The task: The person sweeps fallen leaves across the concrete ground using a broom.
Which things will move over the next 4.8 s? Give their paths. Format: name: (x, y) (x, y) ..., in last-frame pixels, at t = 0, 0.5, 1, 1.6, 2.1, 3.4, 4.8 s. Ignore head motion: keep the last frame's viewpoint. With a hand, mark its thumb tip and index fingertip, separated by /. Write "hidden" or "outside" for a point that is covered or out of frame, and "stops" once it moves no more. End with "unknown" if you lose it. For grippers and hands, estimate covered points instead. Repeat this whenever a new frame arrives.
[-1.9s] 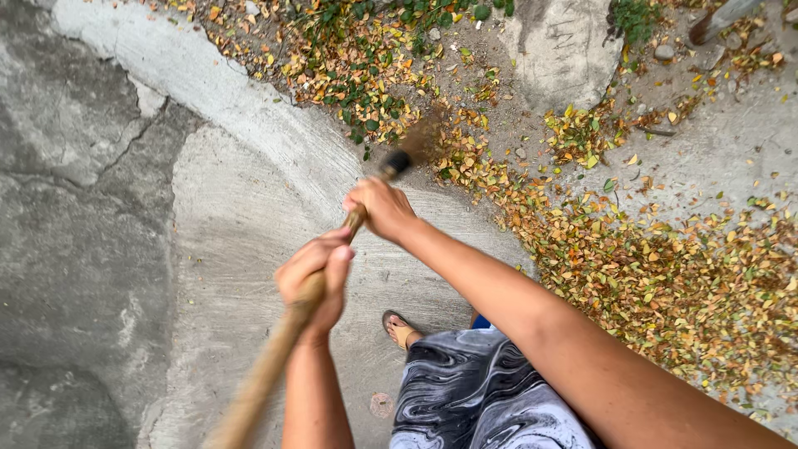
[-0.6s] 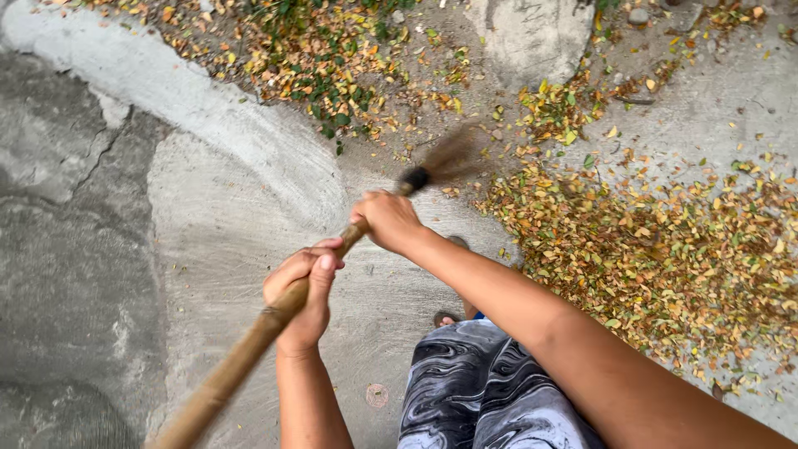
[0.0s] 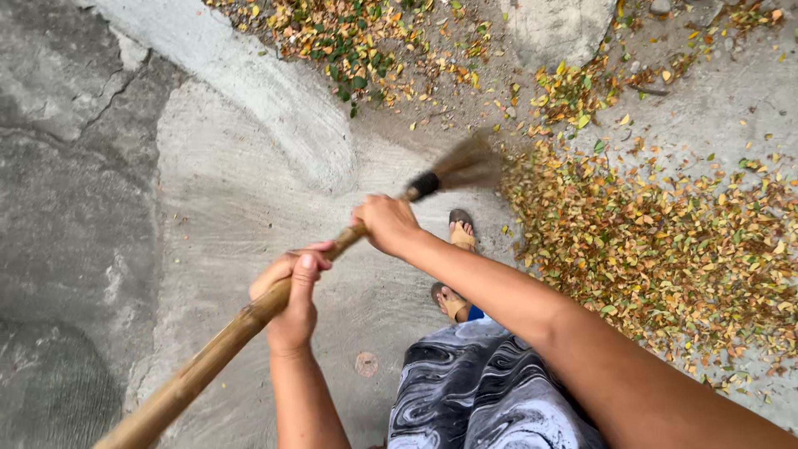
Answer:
wooden-handled stick broom: (344, 241) (471, 292) (445, 214) (571, 201) (547, 149) (592, 20) (610, 138)
left hand: (312, 254)/(321, 272) (502, 287)/(505, 285) (459, 236)/(458, 243) (580, 179)/(587, 192) (622, 119)/(613, 125) outside (648, 120)/(650, 137)
right hand: (367, 226)/(362, 228) (506, 280)/(508, 273) (445, 202)/(441, 198) (583, 214)/(576, 209) (516, 139)/(519, 142) (592, 62)/(580, 55) (595, 155)/(586, 151)

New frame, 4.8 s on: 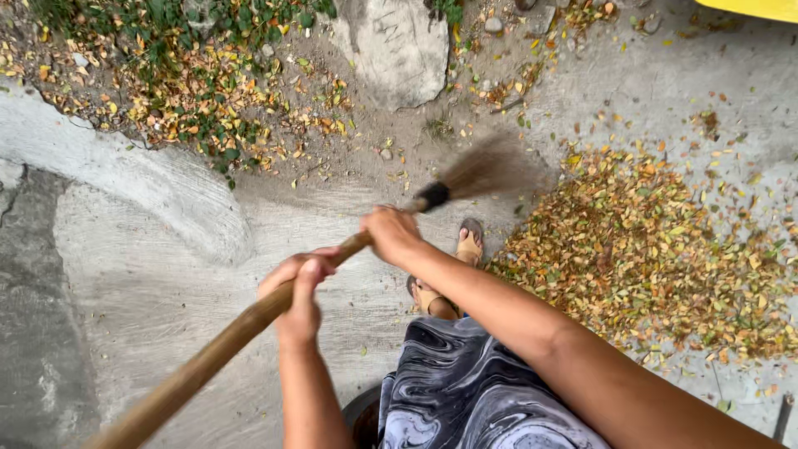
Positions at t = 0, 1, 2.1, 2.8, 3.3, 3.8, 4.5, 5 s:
wooden-handled stick broom: (349, 247) (387, 215) (533, 53) outside outside outside outside outside
left hand: (318, 264)/(329, 276) (409, 237)/(399, 246) (568, 4)/(563, 27) outside outside outside outside outside
right hand: (378, 240)/(369, 238) (383, 202)/(386, 202) (524, 89)/(519, 89) outside outside (772, 46)/(764, 65) (730, 82)/(728, 102) outside

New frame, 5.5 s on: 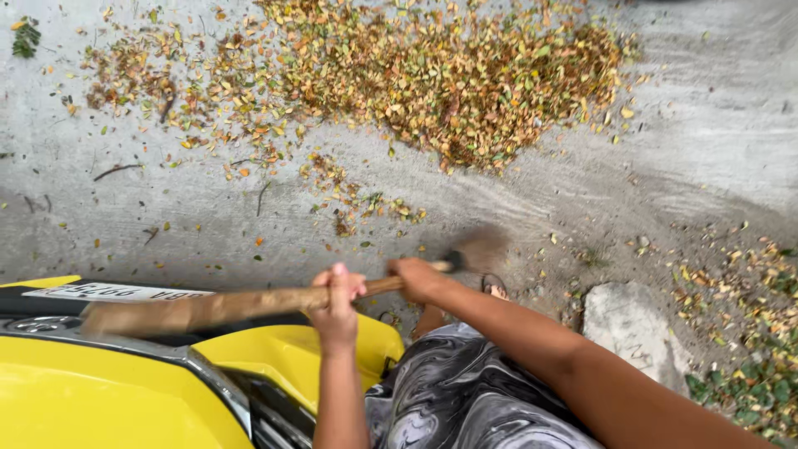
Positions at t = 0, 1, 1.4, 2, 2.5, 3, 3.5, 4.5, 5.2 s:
wooden-handled stick broom: (318, 297) (472, 185) (429, 168) (455, 193) (445, 168) (590, 157) (551, 108) (586, 99) (668, 87)
left hand: (336, 269)/(346, 284) (502, 156)/(500, 179) (470, 142)/(471, 165) (446, 156)/(454, 186) (511, 169)/(500, 195) (641, 123)/(631, 144) (611, 69)/(611, 87) (640, 42)/(647, 57) (739, 41)/(730, 59)
right hand: (397, 290)/(391, 277) (510, 203)/(513, 192) (398, 169)/(394, 157) (475, 195)/(469, 189) (405, 172)/(409, 162) (617, 186)/(618, 171) (517, 119)/(515, 115) (555, 118)/(551, 113) (693, 119)/(690, 110)

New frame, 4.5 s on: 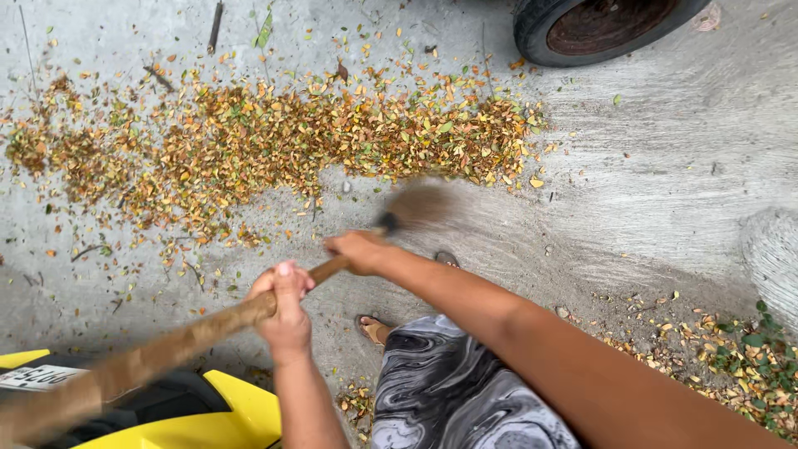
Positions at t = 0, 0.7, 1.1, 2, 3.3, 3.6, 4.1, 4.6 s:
wooden-handled stick broom: (314, 276) (448, 227) (361, 241) (432, 217) (557, 105) (506, 72) (514, 62) (438, 43)
left hand: (284, 268)/(297, 278) (461, 212)/(455, 228) (355, 222)/(365, 234) (439, 196)/(438, 208) (605, 61)/(604, 76) (531, 21)/(531, 29) (537, 3)/(539, 19) outside
right hand: (338, 263)/(336, 257) (509, 238)/(508, 228) (391, 230)/(383, 219) (486, 212)/(483, 206) (613, 118)/(610, 108) (493, 102)/(487, 89) (557, 82)/(548, 68) (427, 71)/(423, 62)

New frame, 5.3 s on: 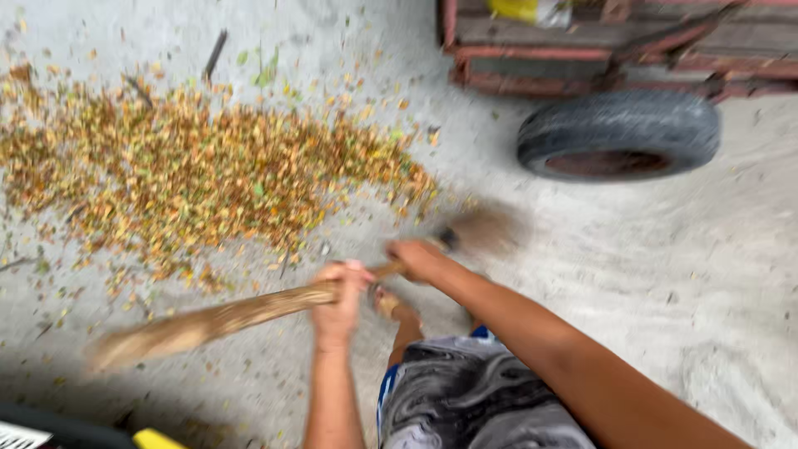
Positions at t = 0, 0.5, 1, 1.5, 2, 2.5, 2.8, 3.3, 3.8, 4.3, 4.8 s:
wooden-handled stick broom: (343, 288) (165, 302) (237, 292) (278, 243) (278, 160) (372, 144) (362, 130) (331, 104) (322, 121) (166, 47) (159, 99)
left hand: (358, 266)/(363, 279) (59, 349)/(81, 363) (193, 299)/(196, 308) (230, 237)/(239, 248) (256, 140)/(256, 164) (371, 100)/(377, 119) (345, 79)/(346, 108) (330, 65)/(326, 79) (310, 83)/(310, 91) (108, 4)/(109, 23) (135, 33)/(142, 56)
right hand: (397, 269)/(394, 259) (220, 269)/(205, 258) (275, 270)/(272, 268) (338, 227)/(336, 220) (287, 167)/(287, 159) (428, 139)/(423, 131) (402, 139)/(392, 131) (338, 119)/(337, 110) (390, 137)/(385, 128) (196, 55)/(204, 67) (235, 93)/(229, 85)

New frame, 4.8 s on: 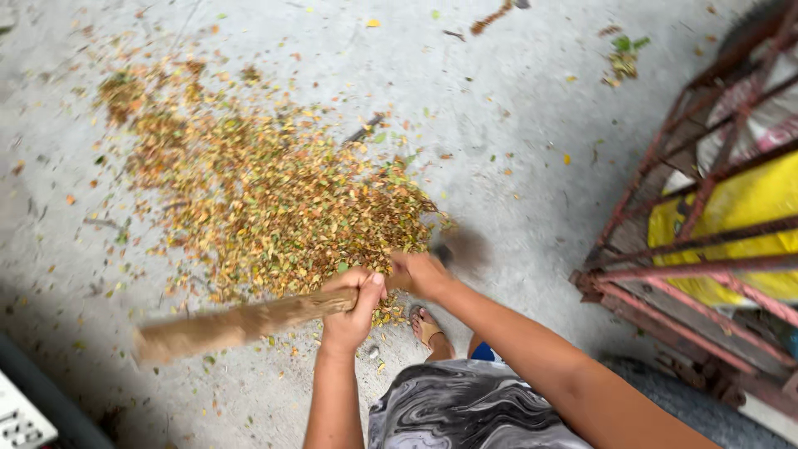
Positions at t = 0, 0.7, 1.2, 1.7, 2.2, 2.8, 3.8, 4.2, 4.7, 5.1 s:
wooden-handled stick broom: (349, 297) (325, 256) (437, 291) (629, 249) (542, 123) (459, 125) (497, 222) (534, 235) (338, 209) (428, 243)
left hand: (376, 278)/(371, 299) (287, 252)/(306, 272) (417, 341)/(445, 336) (766, 233)/(736, 220) (541, 100)/(544, 100) (464, 95)/(460, 90) (503, 224)/(499, 218) (534, 212)/(537, 211) (345, 221)/(340, 212) (419, 235)/(416, 228)
right hand: (401, 282)/(400, 273) (356, 234)/(349, 223) (436, 246)/(422, 239) (565, 263)/(553, 263) (518, 167)/(508, 177) (405, 144)/(400, 158) (431, 212)/(425, 220) (546, 259)/(522, 263) (316, 200)/(313, 204) (420, 254)/(418, 263)

